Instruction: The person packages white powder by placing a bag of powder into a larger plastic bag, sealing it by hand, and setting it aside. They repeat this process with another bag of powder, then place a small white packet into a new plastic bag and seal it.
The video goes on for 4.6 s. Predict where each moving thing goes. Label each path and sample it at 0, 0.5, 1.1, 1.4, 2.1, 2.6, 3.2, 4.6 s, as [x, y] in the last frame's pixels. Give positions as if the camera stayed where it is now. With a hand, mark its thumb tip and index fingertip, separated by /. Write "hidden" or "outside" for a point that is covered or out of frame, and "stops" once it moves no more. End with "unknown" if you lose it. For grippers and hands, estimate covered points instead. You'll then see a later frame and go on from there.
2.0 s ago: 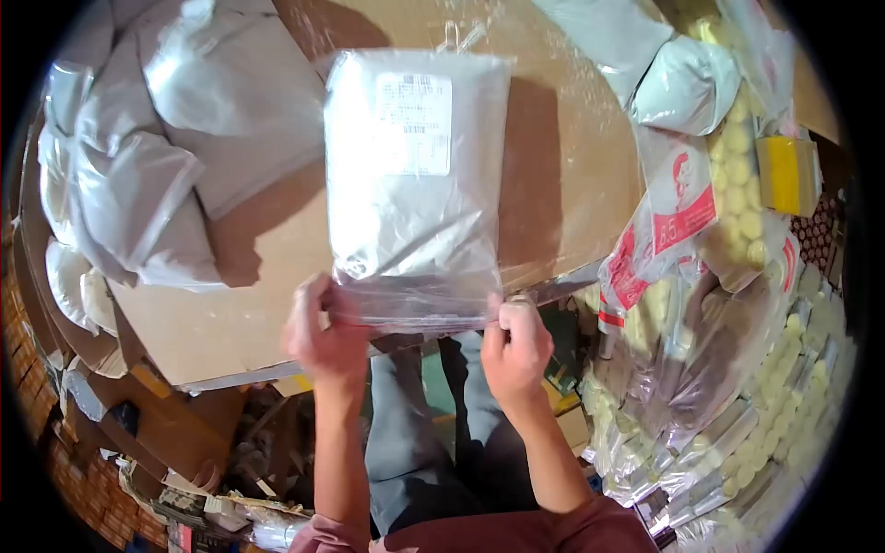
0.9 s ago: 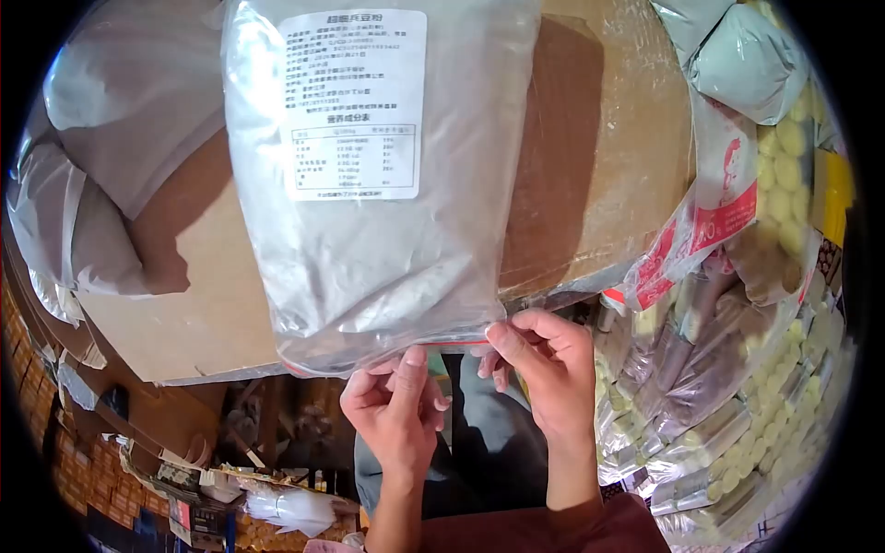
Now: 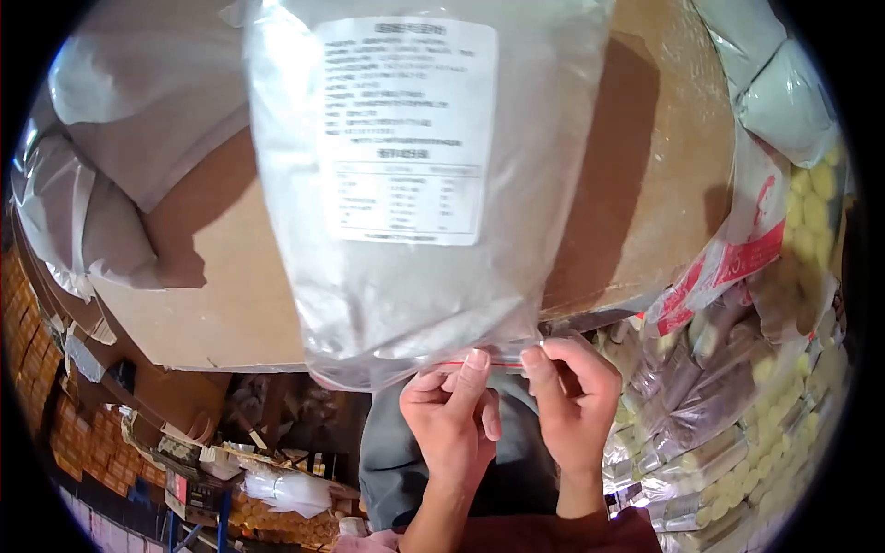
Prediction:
labelled zip bag of white powder: [422, 173] [455, 163] [423, 181] [459, 216] hidden hidden hidden hidden
left hand: [475, 356]/[484, 368] [325, 356]/[337, 357] [282, 354]/[237, 284] [419, 501]/[372, 307] unknown
right hand: [525, 356]/[535, 357] [536, 349]/[541, 359] [549, 283]/[586, 217] [480, 300]/[468, 212] unknown

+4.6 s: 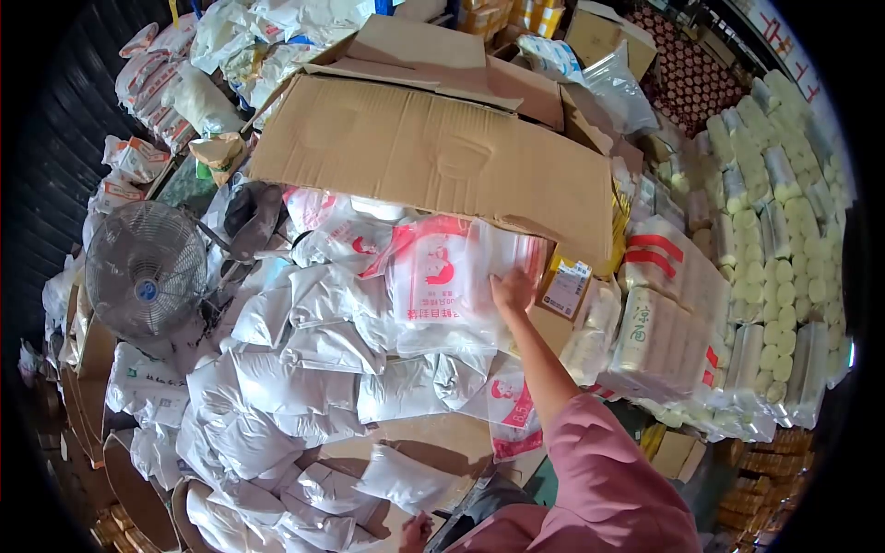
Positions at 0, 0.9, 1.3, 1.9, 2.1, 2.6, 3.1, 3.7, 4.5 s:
clear zip bag with red strip: hidden [485, 282] [435, 300] [392, 531] [437, 526] outside outside outside outside
left hand: [422, 514]/[423, 520] [434, 547]/[433, 549] [431, 519]/[436, 520] outside outside outside outside outside outside
right hand: [495, 280]/[511, 275] [499, 270]/[509, 266] [385, 351]/[385, 348] [404, 519]/[399, 512] [430, 516]/[432, 514] outside outside outside outside

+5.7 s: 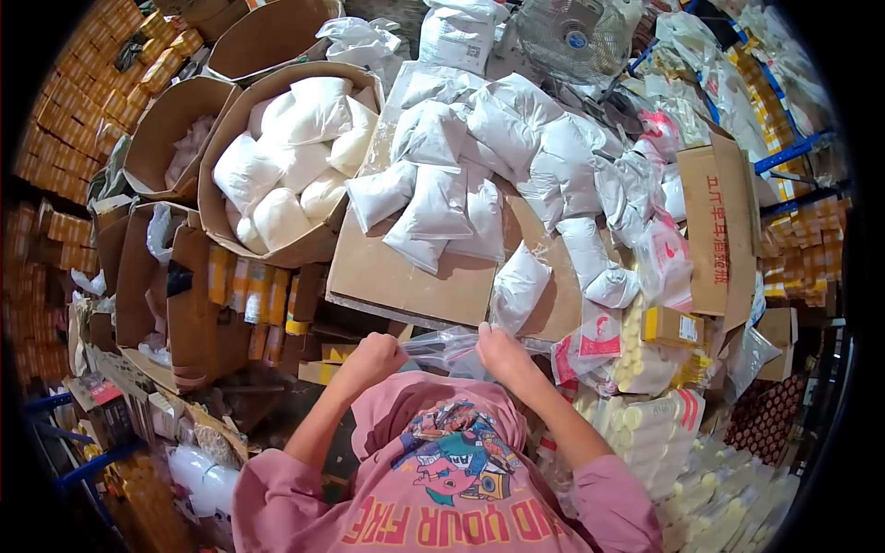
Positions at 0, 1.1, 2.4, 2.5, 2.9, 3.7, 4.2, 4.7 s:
white powder packet: [519, 288] [519, 288] [519, 288] [519, 288] [507, 285] [521, 277] [536, 265] [530, 269]
clear zip bag with red strip: [445, 353] [395, 360] [492, 344] [489, 341] [491, 339] [505, 320] [527, 301] [519, 301]
left hand: [402, 354]/[391, 356] [391, 344]/[376, 350] [495, 297]/[485, 308] [483, 302]/[477, 315] [475, 313]/[472, 327] [485, 315]/[488, 316] [502, 294]/[499, 296] [504, 292]/[491, 285]
right hand: [481, 343]/[487, 338] [427, 377]/[429, 371] [519, 333]/[517, 340] [515, 330]/[513, 338] [508, 334]/[516, 335] [529, 323]/[528, 326] [555, 299]/[550, 302] [544, 310]/[546, 304]

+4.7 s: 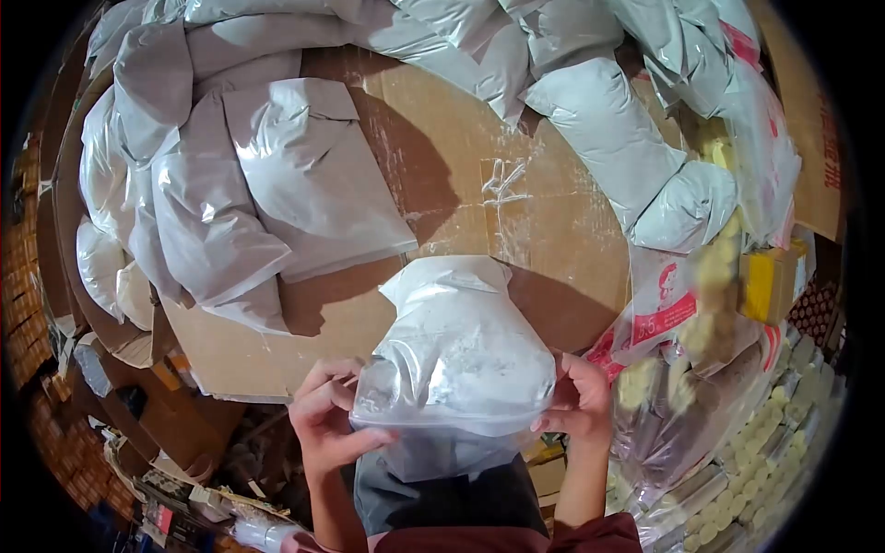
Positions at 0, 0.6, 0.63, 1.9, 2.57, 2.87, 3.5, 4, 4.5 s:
white powder packet: [456, 353] [461, 337] [460, 336] [444, 301] [457, 323] [458, 329] [455, 318] [453, 330] [450, 339]
clear zip bag with red strip: [449, 442] [438, 431] [438, 432] [440, 402] [454, 420] [451, 425] [455, 396] [450, 404] [427, 418]
left hand: [398, 432]/[363, 416] [394, 377]/[363, 390] [397, 372]/[366, 386] [394, 356]/[372, 356] [395, 389]/[401, 370] [398, 380]/[402, 384] [402, 350]/[393, 345] [407, 322]/[400, 335] [414, 338]/[413, 355]
right hand: [531, 434]/[541, 395] [506, 414]/[543, 399] [506, 411]/[541, 398] [498, 379]/[538, 373] [513, 369]/[505, 355] [511, 385]/[513, 382] [503, 354]/[525, 350] [488, 319]/[494, 326] [498, 333]/[493, 344]

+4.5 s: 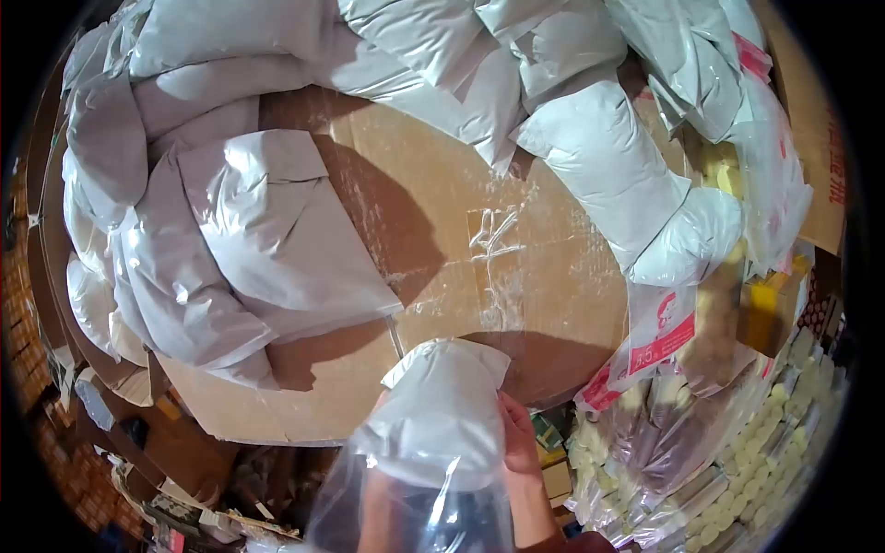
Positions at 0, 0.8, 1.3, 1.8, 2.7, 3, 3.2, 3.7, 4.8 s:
white powder packet: [440, 412] [446, 430] [461, 507] [479, 482] [488, 547] [474, 543] [465, 538] [464, 532] [452, 476]
clear zip bag with red strip: [422, 477] [445, 460] [457, 488] [478, 472] [487, 548] [474, 544] [465, 538] [465, 534] [453, 482]
left hand: [405, 398]/[406, 413] [405, 446]/[405, 443] [371, 538]/[380, 525] [359, 520]/[376, 516] [400, 547]/[416, 538] [389, 542]/[395, 527] outside/[382, 550] [406, 547]/[393, 541] [442, 496]/[425, 490]
right hand: [489, 394]/[484, 406] [482, 439]/[480, 436] [551, 534]/[534, 532] [576, 495]/[571, 491] [555, 543]/[543, 541] [545, 544]/[539, 545] [543, 514]/[518, 517] [534, 520]/[522, 523] [504, 490]/[517, 493]

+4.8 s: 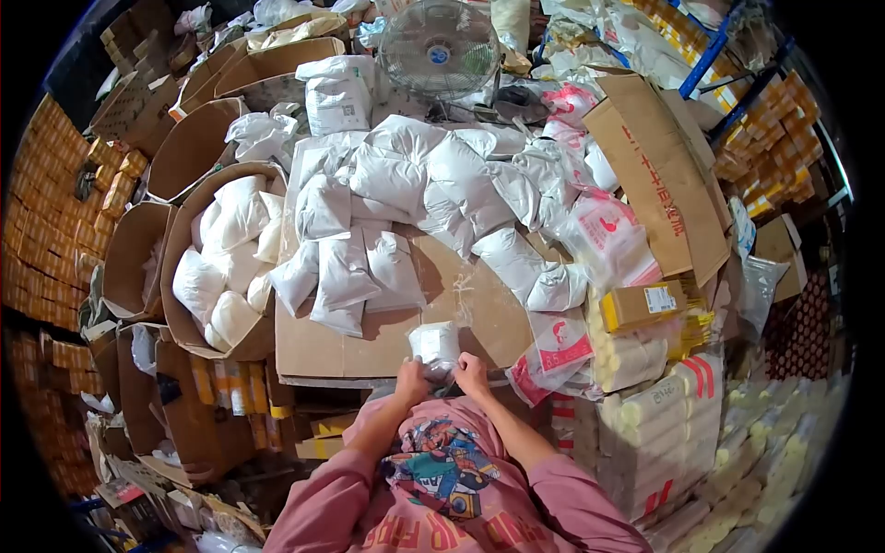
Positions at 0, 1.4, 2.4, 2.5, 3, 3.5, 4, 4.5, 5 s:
white powder packet: [436, 350] [430, 375] [443, 322] [449, 299] [446, 339] [442, 342] stops
clear zip bag with red strip: [436, 355] [431, 370] [444, 318] [447, 305] [445, 344] stops
left hand: [429, 376]/[421, 367] [417, 365]/[410, 365] [412, 306]/[409, 309] [410, 311]/[404, 314] [412, 377]/[410, 380] [438, 393]/[437, 395] [456, 380]/[457, 383] stops
right hand: [458, 368]/[464, 369] [458, 365]/[461, 366] [480, 318]/[478, 313] [484, 316]/[481, 310] [467, 384]/[468, 382] stops

